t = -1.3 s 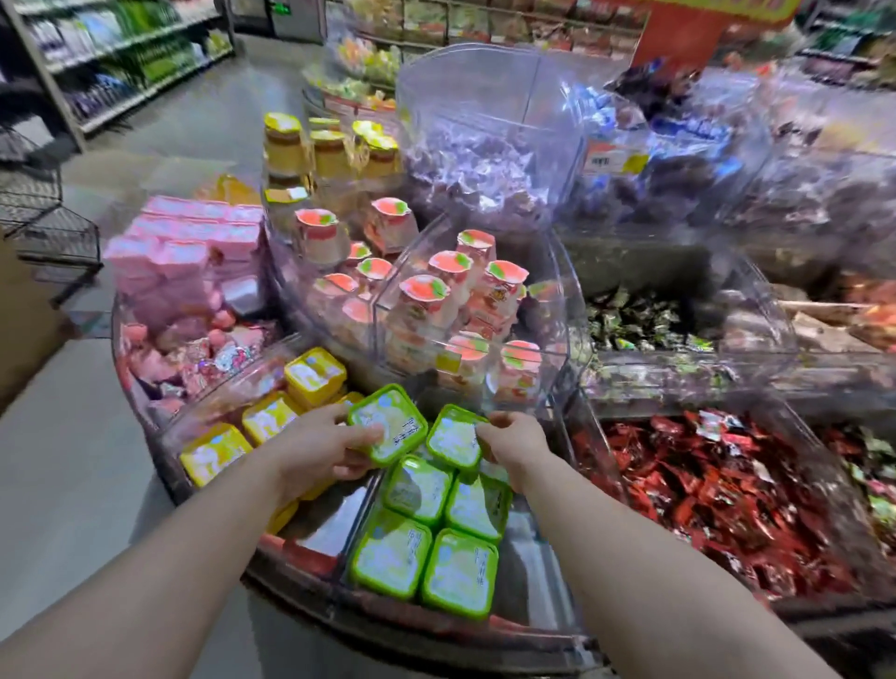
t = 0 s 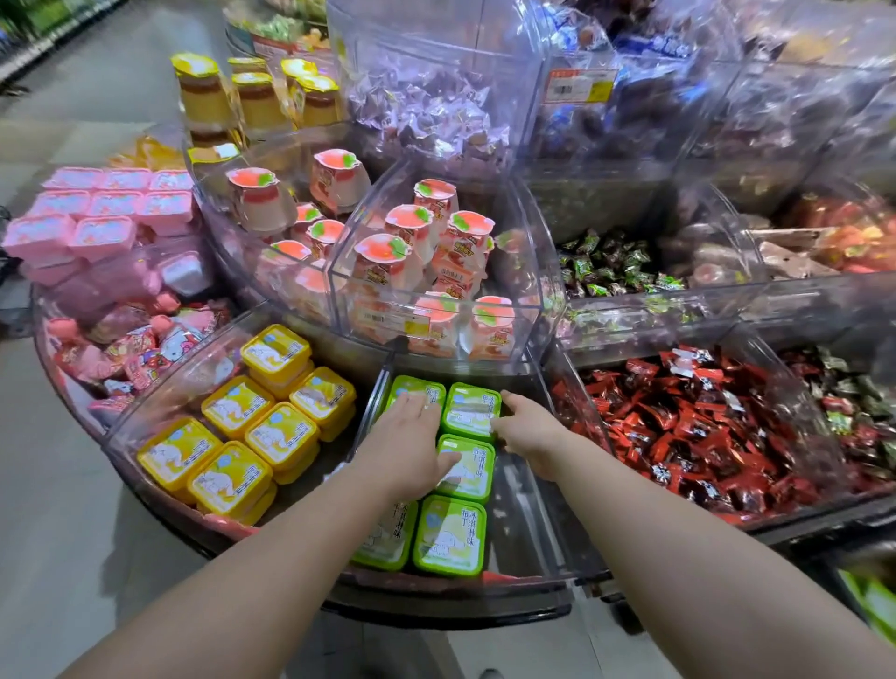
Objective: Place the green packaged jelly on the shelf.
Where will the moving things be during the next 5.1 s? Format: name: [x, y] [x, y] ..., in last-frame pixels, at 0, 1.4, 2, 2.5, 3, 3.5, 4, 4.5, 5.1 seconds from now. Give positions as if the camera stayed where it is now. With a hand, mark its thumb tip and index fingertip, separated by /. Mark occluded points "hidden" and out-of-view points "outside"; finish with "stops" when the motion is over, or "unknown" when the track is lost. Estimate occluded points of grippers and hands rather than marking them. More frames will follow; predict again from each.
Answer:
green jelly cup: [472, 410] hidden hidden hidden hidden hidden hidden [665, 519] hidden
green jelly cup: hidden [881, 645] [881, 645] outside [870, 618] outside outside [832, 569] [361, 426]
green jelly cup: hidden [883, 604] [883, 604] [883, 604] [883, 604] outside outside outside [460, 415]
left hand: [460, 447]/[435, 391] outside outside outside/[884, 598] [877, 637]/[848, 586] outside/[887, 580] outside [848, 643]/[800, 515] [365, 481]/[349, 385]
right hand: [493, 422]/[506, 387] outside outside outside [893, 639]/outside outside outside outside [463, 461]/[478, 384]

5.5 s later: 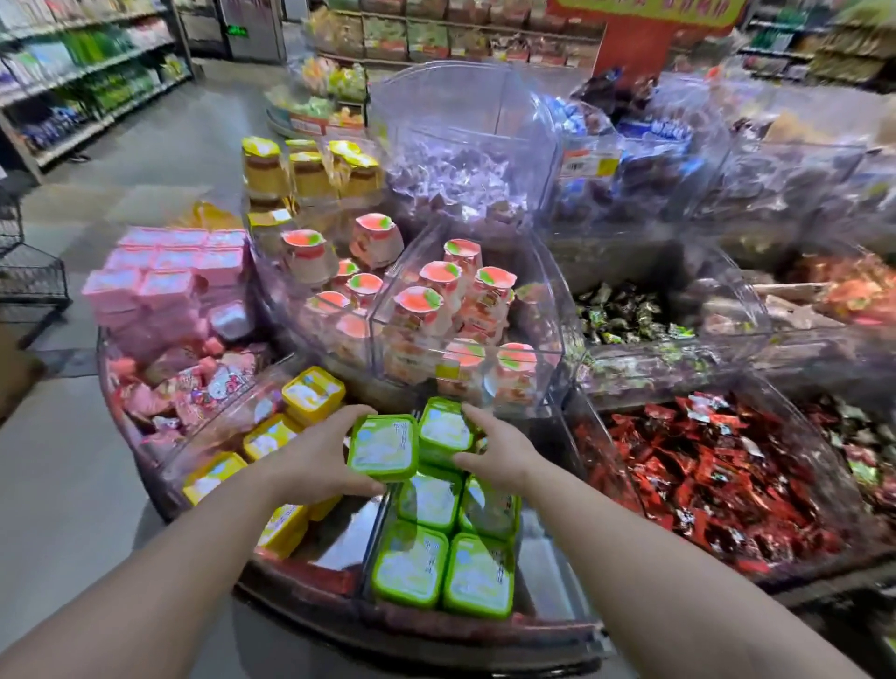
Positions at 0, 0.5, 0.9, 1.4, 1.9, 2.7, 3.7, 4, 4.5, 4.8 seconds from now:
green jelly cup: [382, 447] [453, 424] stops
green jelly cup: [447, 428] [493, 427] [504, 435] stops
left hand: [383, 490]/[380, 414] [485, 475]/[480, 386] [449, 483]/[457, 410] [488, 467]/[478, 395] outside outside outside outside outside outside
right hand: [451, 459]/[463, 403] [494, 470]/[508, 401] [499, 466]/[528, 412] [512, 469]/[539, 400] outside outside outside outside outside outside

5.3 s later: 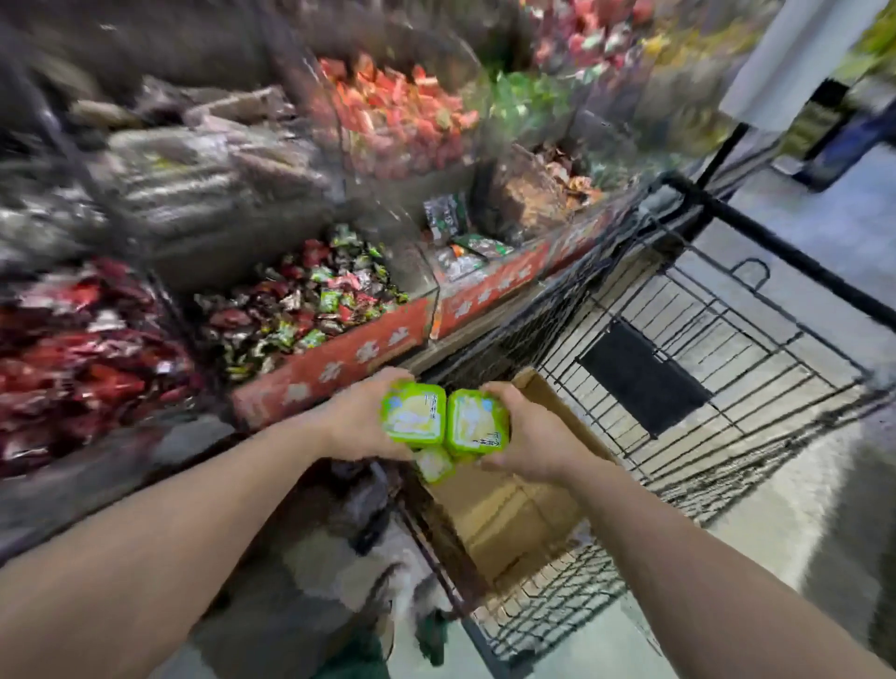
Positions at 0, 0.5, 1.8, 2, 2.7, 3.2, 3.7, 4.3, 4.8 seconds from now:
green jelly cup: [414, 414] outside outside outside hidden hidden hidden hidden hidden
green jelly cup: [476, 421] outside outside outside outside stops
left hand: [403, 460]/[410, 386] outside outside outside outside [279, 566]/[291, 441] [443, 472]/[446, 408] [445, 435]/[451, 409] [446, 429]/[447, 393]
right hand: [475, 463]/[479, 390] outside outside outside outside [313, 568]/[400, 489] [492, 494]/[537, 461] [474, 459]/[498, 451] [455, 450]/[474, 451]

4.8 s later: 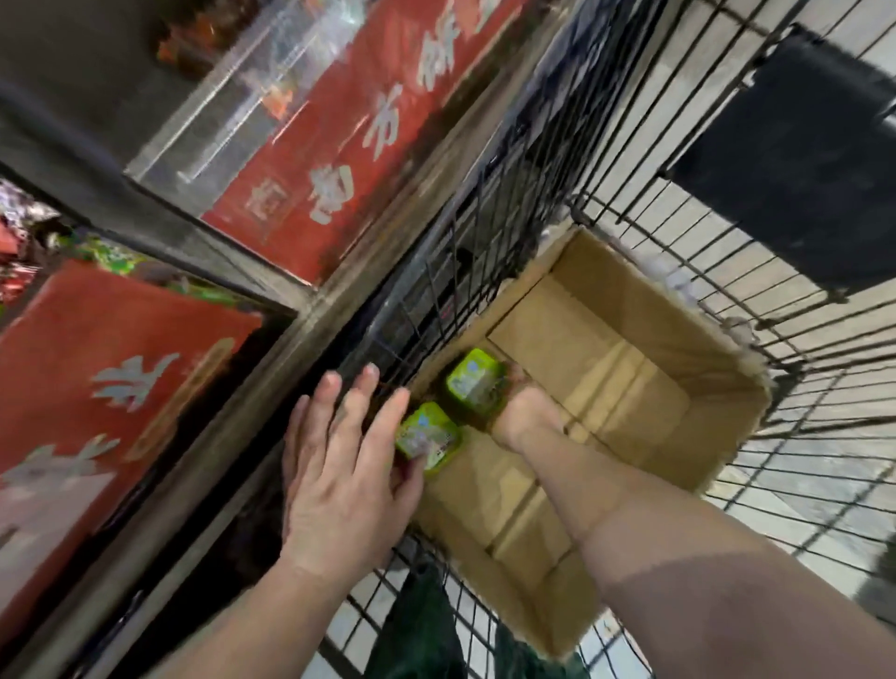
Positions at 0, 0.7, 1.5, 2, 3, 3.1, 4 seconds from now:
green jelly cup: [476, 379] [417, 469] [390, 469] [310, 599] hidden hidden hidden
green jelly cup: [428, 435] [448, 443] [474, 453] [455, 624] hidden hidden hidden
left hand: [411, 445]/[390, 384] [427, 513]/[402, 407] [408, 544]/[375, 411] outside/[290, 511] unknown
right hand: [462, 410]/[499, 383] [443, 510]/[422, 396] [464, 496]/[488, 459] outside/[502, 558] unknown

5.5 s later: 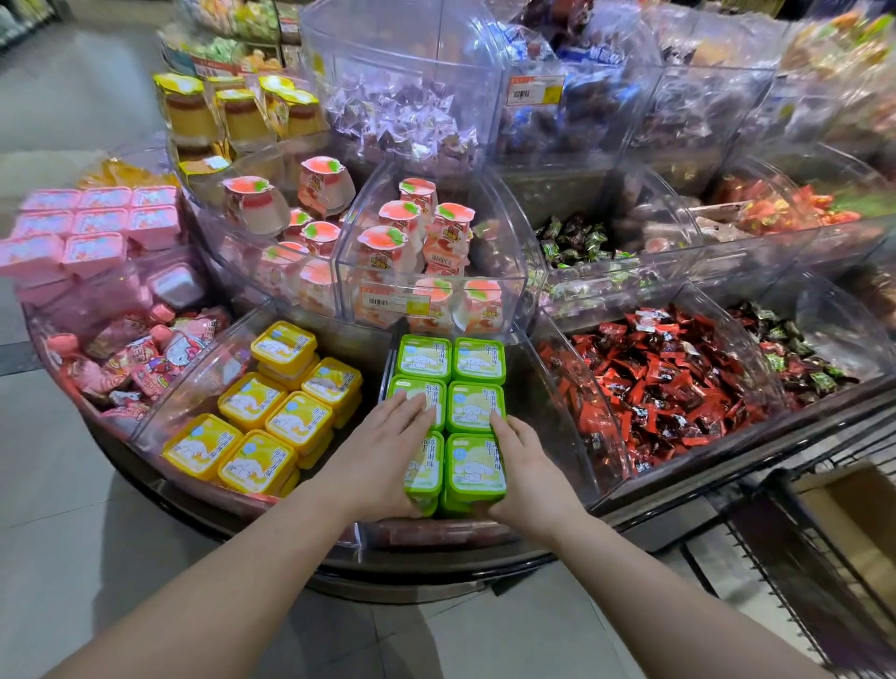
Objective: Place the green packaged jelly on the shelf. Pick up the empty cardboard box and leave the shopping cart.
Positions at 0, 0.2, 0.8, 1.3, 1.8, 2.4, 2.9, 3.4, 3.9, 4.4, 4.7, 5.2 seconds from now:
open cardboard box: [857, 525] [857, 525] [857, 525] [857, 525] [857, 525] [857, 525] [857, 525] [857, 525] [857, 525] [857, 525] [871, 547] outside
left hand: [433, 498]/[435, 392] [435, 497]/[437, 391] [435, 504]/[436, 398] [422, 515]/[434, 400] [420, 495]/[434, 401] [440, 516]/[434, 399] [723, 533]/[667, 433] outside outside/[895, 452] [890, 531]/[829, 495] [863, 561]/[804, 558] outside/[848, 554]
right hand: [484, 505]/[494, 405] [481, 498]/[494, 405] [482, 504]/[489, 409] [484, 508]/[490, 408] [481, 498]/[488, 405] [487, 511]/[503, 402] [735, 524]/[760, 446] outside outside outside outside outside

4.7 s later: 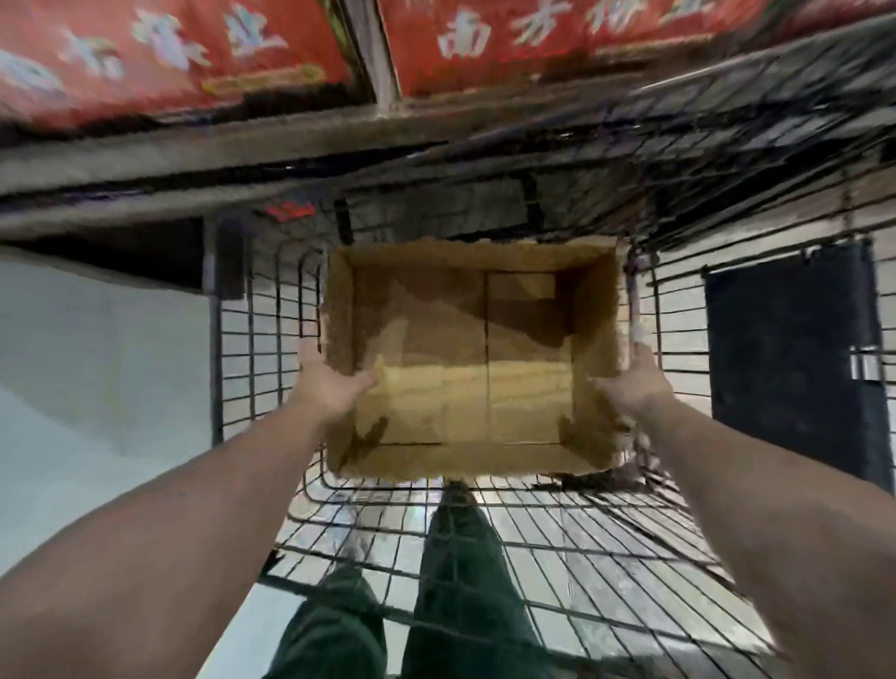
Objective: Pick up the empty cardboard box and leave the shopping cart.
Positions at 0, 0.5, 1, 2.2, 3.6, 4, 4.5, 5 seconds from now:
open cardboard box: [476, 361] [476, 364] outside outside outside outside outside outside
left hand: [382, 369]/[321, 345] [381, 397]/[304, 352] outside outside outside outside outside outside
right hand: [585, 381]/[631, 347] [600, 374]/[642, 353] outside outside outside outside outside outside

